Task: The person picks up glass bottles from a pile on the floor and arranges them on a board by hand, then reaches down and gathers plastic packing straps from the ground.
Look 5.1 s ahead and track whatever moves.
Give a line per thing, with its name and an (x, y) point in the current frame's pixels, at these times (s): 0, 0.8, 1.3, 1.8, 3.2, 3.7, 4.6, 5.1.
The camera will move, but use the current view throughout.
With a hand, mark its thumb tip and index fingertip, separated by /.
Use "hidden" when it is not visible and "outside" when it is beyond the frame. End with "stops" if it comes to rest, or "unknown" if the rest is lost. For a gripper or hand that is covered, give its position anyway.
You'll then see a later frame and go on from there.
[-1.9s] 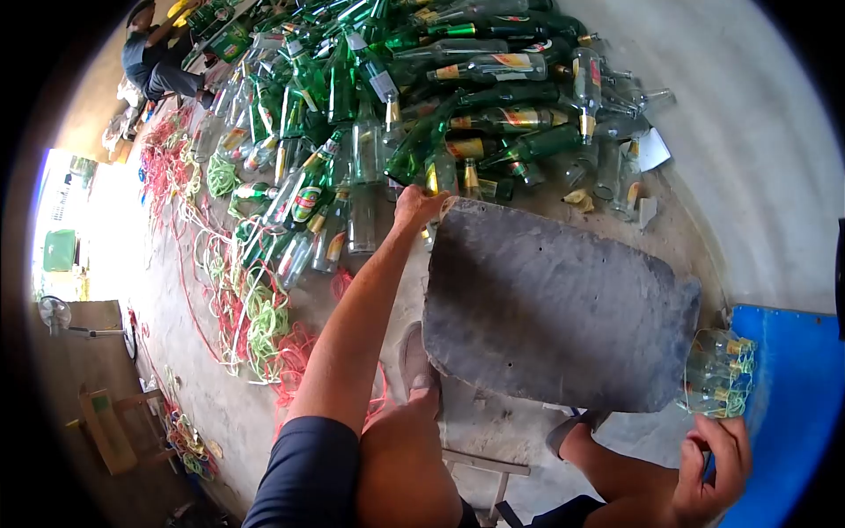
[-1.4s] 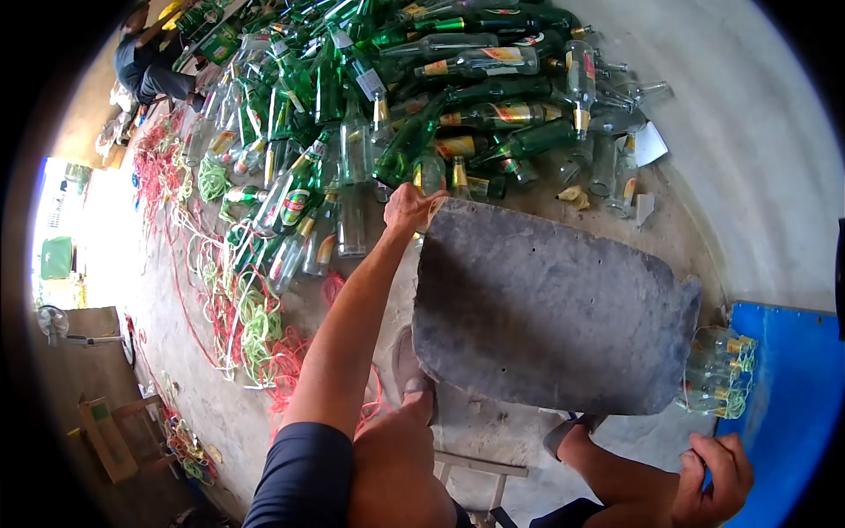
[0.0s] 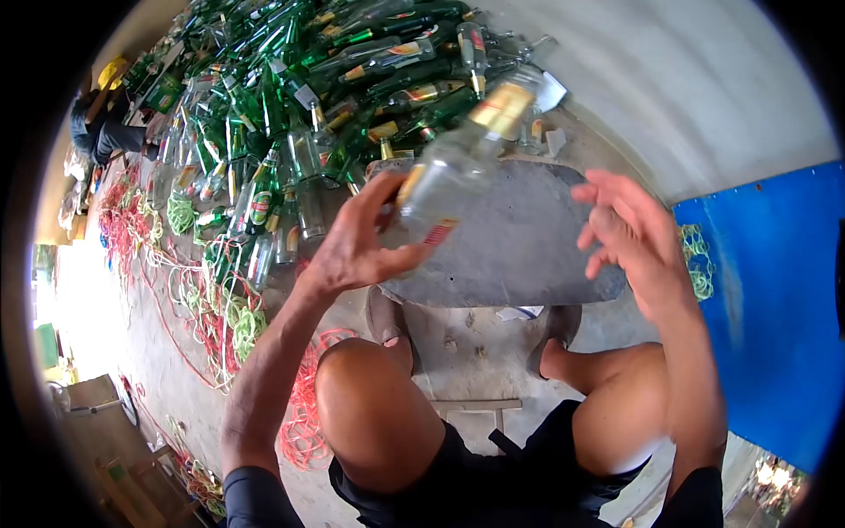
clear glass bottle with gold label: (456, 165) (568, 204) (552, 188) (559, 195) (559, 202) (561, 202) (564, 202) (561, 196)
green glass bottle: (343, 148) (343, 148) (356, 132) (327, 173) (322, 206) (315, 191) stops
left hand: (428, 248)/(419, 182) (351, 159)/(339, 142) (355, 153)/(339, 138) (340, 186)/(314, 182) (337, 215)/(312, 207) (333, 197)/(308, 188) (372, 182)/(356, 195) (366, 206)/(348, 214)
right hand: (600, 203)/(589, 174) (605, 191)/(605, 179) (593, 194)/(594, 175) (592, 208)/(595, 185) (598, 207)/(595, 185) (600, 208)/(601, 187) (609, 215)/(606, 191) (594, 213)/(595, 185)

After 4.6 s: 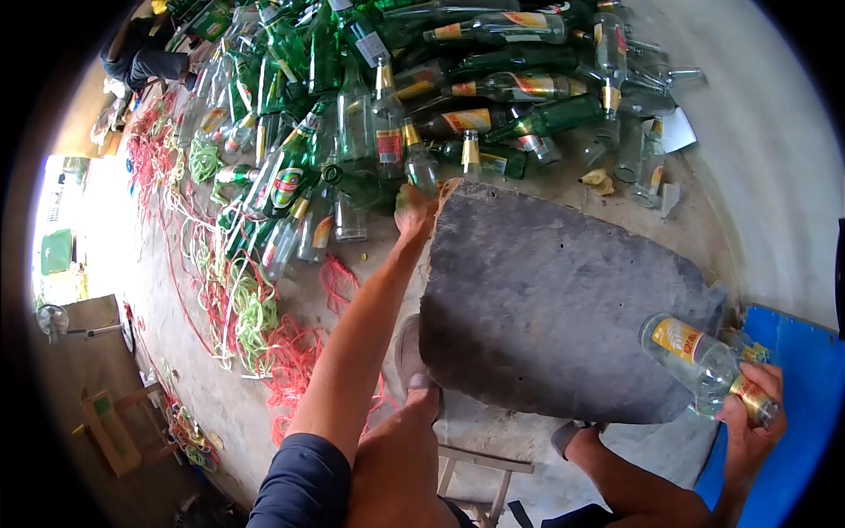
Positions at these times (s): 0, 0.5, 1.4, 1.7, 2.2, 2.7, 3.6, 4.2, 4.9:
clear glass bottle with gold label: (701, 364) (702, 364) (694, 335) (691, 329) (689, 329) (700, 315) (696, 311) stops
clear glass bottle with gold label: (420, 166) (414, 199) (630, 360) (718, 340) (703, 352) (701, 339) (707, 317) (701, 309) (694, 318)
left hand: (442, 186)/(416, 195) (428, 227)/(401, 227) (597, 377)/(589, 280) (673, 364)/(693, 283) (660, 362)/(693, 295) (666, 351)/(684, 283) (673, 340)/(691, 264) (667, 345)/(687, 260) (651, 363)/(664, 278)
right hand: (734, 406)/(747, 372) (727, 410)/(746, 377) (739, 385)/(749, 363) (738, 381)/(750, 360) (740, 387)/(746, 371) (748, 374)/(760, 350) (748, 364)/(759, 340) (745, 360)/(756, 325) (746, 386)/(758, 351)

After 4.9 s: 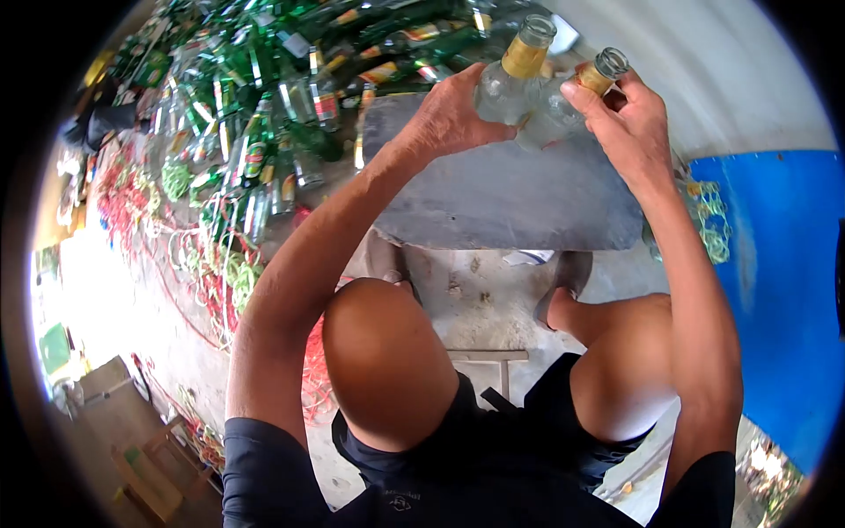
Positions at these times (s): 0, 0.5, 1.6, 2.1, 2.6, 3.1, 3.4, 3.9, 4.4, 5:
clear glass bottle with gold label: (561, 108) (310, 156) (315, 216) (323, 210) stops
clear glass bottle with gold label: (510, 79) (246, 195) (290, 230) stops
dark gray board: (499, 178) (499, 178) (499, 178) (499, 178) (498, 160) (517, 25) (567, 51) (503, 40) (446, 27) (433, 33)
blue and white cardboard beer box: (528, 257) (528, 257) (528, 257) (528, 257) (528, 257) (528, 257) (528, 257) (528, 257) (519, 166) (518, 163)
left hand: (513, 131)/(496, 80) (273, 219)/(244, 182) (311, 234)/(290, 219) (347, 229)/(357, 228) (380, 170)/(383, 167) (175, 42)/outside (282, 127)/(333, 57) (316, 103)/(324, 76) (236, 140)/(252, 120) (232, 153)/(250, 126)
right hand: (565, 87)/(582, 79) (254, 186)/(262, 162) (305, 220)/(296, 193) (615, 159)/(634, 153) (639, 180)/(646, 195) (752, 115)/(738, 115) (768, 147)/(762, 151) (577, 215)/(587, 178) (543, 235)/(524, 193) (534, 221)/(522, 182)

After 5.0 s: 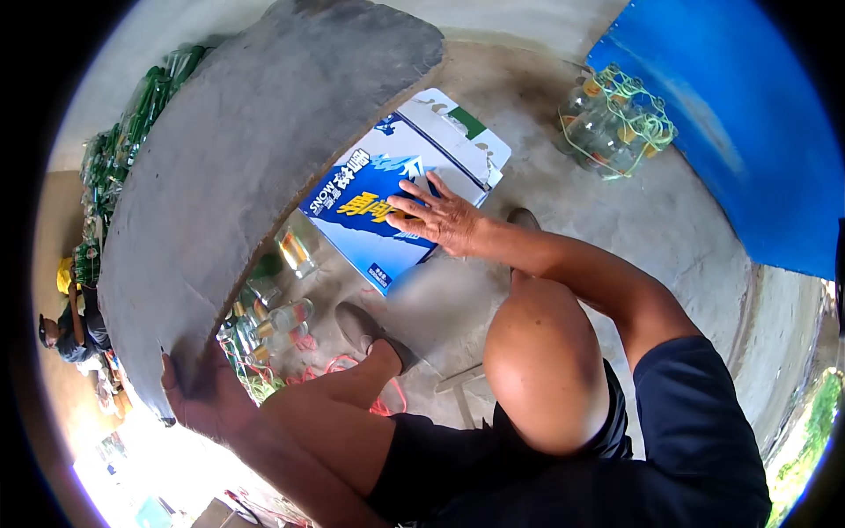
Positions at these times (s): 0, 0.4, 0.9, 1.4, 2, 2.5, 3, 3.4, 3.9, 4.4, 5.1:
dark gray board: (238, 165) (248, 166) (255, 170) (267, 157) (290, 152) (284, 149) (253, 166) (252, 191) (249, 205) (290, 197) (394, 194)
blue and white cardboard beer box: (396, 191) (399, 199) (405, 204) (408, 200) (425, 206) (434, 203) (411, 184) (403, 200) (386, 208) (381, 273) (381, 273)
left hand: (164, 361)/(167, 335) (170, 353)/(171, 324) (171, 350)/(172, 319) (173, 346)/(175, 320) (193, 320)/(199, 286) (198, 320)/(199, 284) (175, 349)/(179, 328) (178, 381)/(172, 357) (178, 384)/(174, 361) (213, 354)/(214, 341) (372, 269)/(377, 267)
right hand: (434, 237)/(390, 217) (452, 234)/(426, 204) (462, 237)/(485, 206) (465, 215)/(483, 201) (454, 225)/(456, 189) (440, 223)/(429, 192) (383, 215)/(372, 174) (371, 227)/(356, 189) (349, 238)/(330, 203) (504, 73)/(457, 94) (520, 114)/(520, 116)

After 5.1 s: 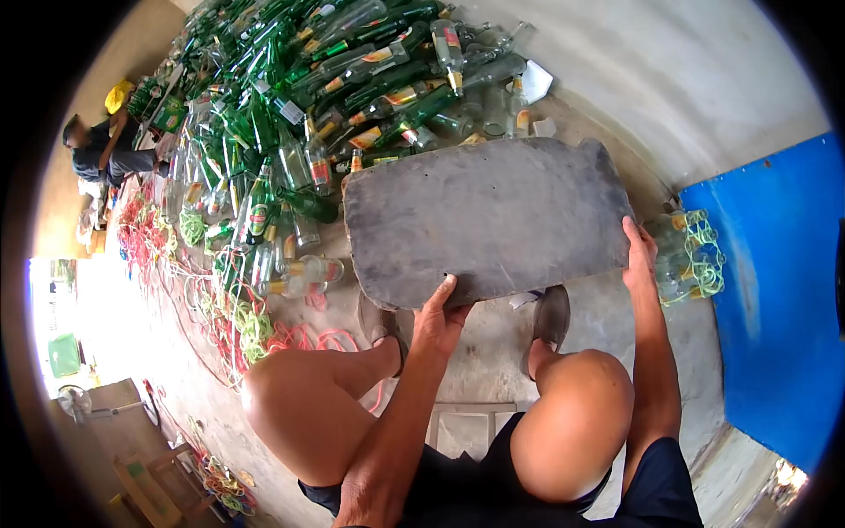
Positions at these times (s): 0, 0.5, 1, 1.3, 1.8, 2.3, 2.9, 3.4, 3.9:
clear glass bottle with gold label: (289, 285) (289, 285) (289, 285) (289, 285) (289, 285) (289, 285) (289, 285) (289, 285) (263, 289)
left hand: (449, 277)/(451, 277) (453, 283)/(465, 296) (437, 287)/(437, 298) (432, 289)/(428, 303) (415, 268)/(411, 285) (384, 276)/(384, 285) (234, 310)/(223, 293) (276, 297)/(264, 283) (264, 288)/(260, 282)
right hand: (626, 218)/(621, 218) (619, 220)/(618, 220) (617, 223)/(617, 224) (614, 229)/(613, 229) (612, 244)/(610, 243) (611, 249)/(613, 248) (585, 233)/(592, 227) (290, 287)/(286, 243) (270, 280)/(279, 266)

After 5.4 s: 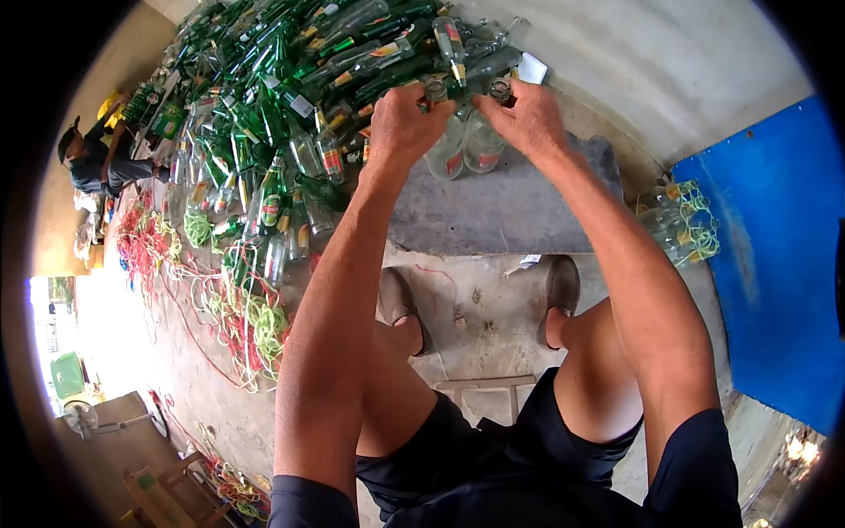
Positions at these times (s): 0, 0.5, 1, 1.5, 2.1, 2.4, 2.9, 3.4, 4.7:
clear glass bottle with gold label: (444, 141) (445, 138) (448, 134) (449, 132) (449, 131) (446, 123) stops
clear glass bottle with yellow and red label: (369, 188) (369, 188) (369, 188) (369, 188) (369, 188) (369, 188) (369, 188) (370, 182) (549, 170)
left hand: (448, 104)/(433, 99) (453, 103)/(438, 100) (457, 100)/(441, 95) (460, 102)/(441, 96) (460, 118)/(439, 94) (392, 119)/(375, 100) (371, 220)/(354, 216) (382, 210)/(364, 209) (462, 227)/(466, 163)
right hand: (475, 102)/(497, 102) (471, 104)/(496, 104) (473, 96)/(499, 100) (479, 99)/(495, 94) (476, 106)/(496, 87) (490, 120)/(514, 89) (548, 164)/(555, 116) (578, 169)/(576, 124) (596, 85)/(597, 104)

